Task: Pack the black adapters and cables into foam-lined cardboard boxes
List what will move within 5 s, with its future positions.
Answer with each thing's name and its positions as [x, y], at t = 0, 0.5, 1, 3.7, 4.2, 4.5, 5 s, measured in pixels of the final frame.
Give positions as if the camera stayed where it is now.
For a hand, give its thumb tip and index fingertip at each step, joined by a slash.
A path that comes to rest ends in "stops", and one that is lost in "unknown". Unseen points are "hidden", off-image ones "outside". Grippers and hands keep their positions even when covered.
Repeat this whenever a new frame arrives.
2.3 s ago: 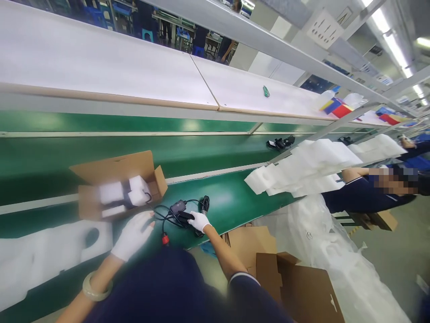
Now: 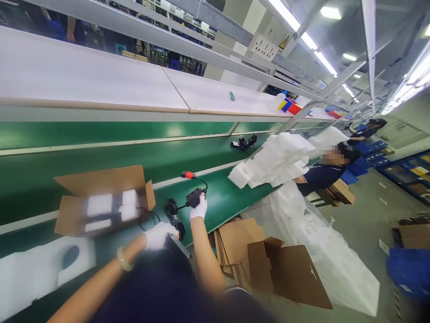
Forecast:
foam-lined cardboard box: [107, 205] [107, 205] [107, 205] [109, 206] [104, 206] [100, 206] [93, 206]
black adapter with coiled cable and red plug: [180, 220] [181, 204] [182, 218] [168, 218] stops
left hand: [173, 245]/[178, 242] [171, 182]/[177, 187] [156, 203]/[156, 205] [52, 218]/[46, 214] unknown
right hand: [202, 195]/[199, 194] [211, 192]/[210, 191] [179, 216]/[175, 195] [119, 187]/[125, 186] unknown

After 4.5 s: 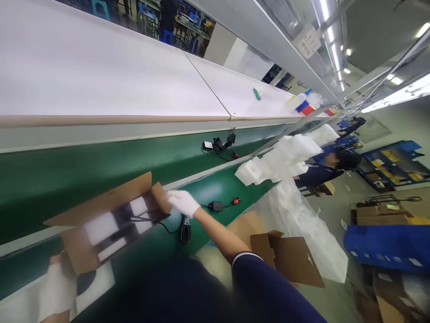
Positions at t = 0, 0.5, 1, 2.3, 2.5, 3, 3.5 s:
black adapter with coiled cable and red plug: [185, 224] [185, 223] [196, 253] [167, 261] [170, 260] [183, 245] [187, 224]
right hand: [167, 197]/[163, 198] [188, 222]/[183, 220] [213, 268]/[207, 248] [180, 284]/[152, 261] [184, 286]/[159, 262] [182, 268]/[171, 234] [193, 235]/[189, 211]

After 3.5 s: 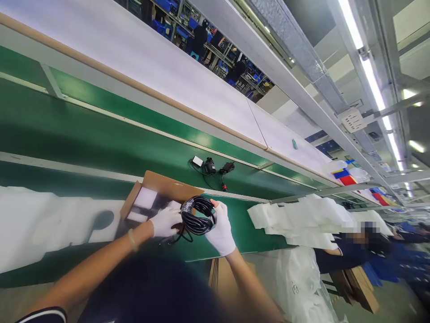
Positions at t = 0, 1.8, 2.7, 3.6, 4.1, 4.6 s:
black adapter with coiled cable and red plug: [197, 217] [180, 221] [176, 225] [178, 221] [182, 221] [184, 228]
left hand: [179, 230]/[185, 224] [171, 234]/[169, 218] [159, 235]/[157, 223] [162, 234]/[165, 218] [172, 227]/[171, 216] [162, 227]/[161, 218]
right hand: [204, 221]/[210, 200] [177, 220]/[176, 203] [179, 227]/[181, 216] [171, 232]/[180, 228] [184, 256]/[187, 254] [186, 240]/[178, 240]

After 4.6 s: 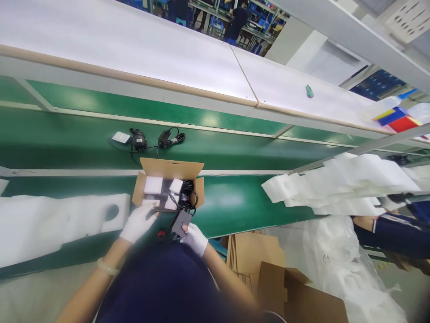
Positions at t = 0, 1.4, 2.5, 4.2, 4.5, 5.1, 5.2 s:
foam-lined cardboard box: [168, 187] [168, 187] [168, 187] [182, 207] [188, 203] [192, 196] [192, 196]
black adapter with coiled cable and red plug: [183, 212] [173, 192] [171, 194] [176, 210] [176, 212] stops
left hand: [158, 213]/[158, 206] [184, 215]/[181, 205] [164, 188]/[163, 181] [179, 210]/[166, 199] [183, 211]/[173, 199] [176, 205]/[166, 197] [178, 207]/[170, 200]
right hand: [183, 223]/[178, 223] [171, 187]/[171, 182] [181, 196]/[179, 191] [174, 219]/[174, 212] [179, 227]/[178, 222] [180, 229]/[180, 218] [182, 220]/[180, 211]

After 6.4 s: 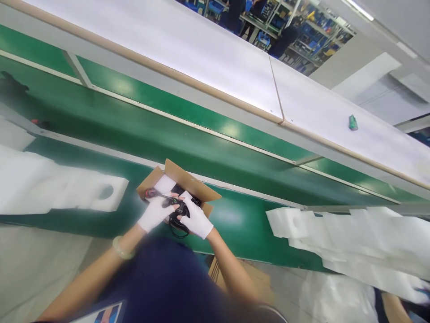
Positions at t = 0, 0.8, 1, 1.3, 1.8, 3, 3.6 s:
black adapter with coiled cable and red plug: [177, 213] [180, 214] [181, 213] [183, 212] [175, 209] [185, 197] [188, 193]
left hand: [177, 205]/[176, 195] [165, 207]/[165, 200] [163, 203]/[163, 196] [164, 204]/[164, 200] unknown
right hand: [180, 218]/[180, 200] [182, 219]/[180, 213] [185, 237]/[184, 238] [193, 217]/[191, 218] [189, 215]/[189, 210] [187, 216]/[187, 213] unknown

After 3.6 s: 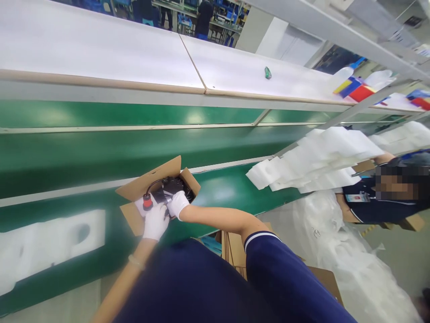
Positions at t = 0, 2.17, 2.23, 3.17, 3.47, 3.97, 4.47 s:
foam-lined cardboard box: [159, 196] [162, 198] [162, 198] [156, 196] [157, 196] [170, 205] [183, 204]
black adapter with coiled cable and red plug: [169, 190] [163, 199] [162, 200] [166, 199] [165, 198] [171, 206] [178, 207]
left hand: [165, 214]/[166, 206] [180, 219]/[179, 214] [177, 220]/[177, 216] [160, 187]/[158, 182] [173, 194]/[160, 179] [172, 202]/[174, 189] [174, 196]/[177, 192]

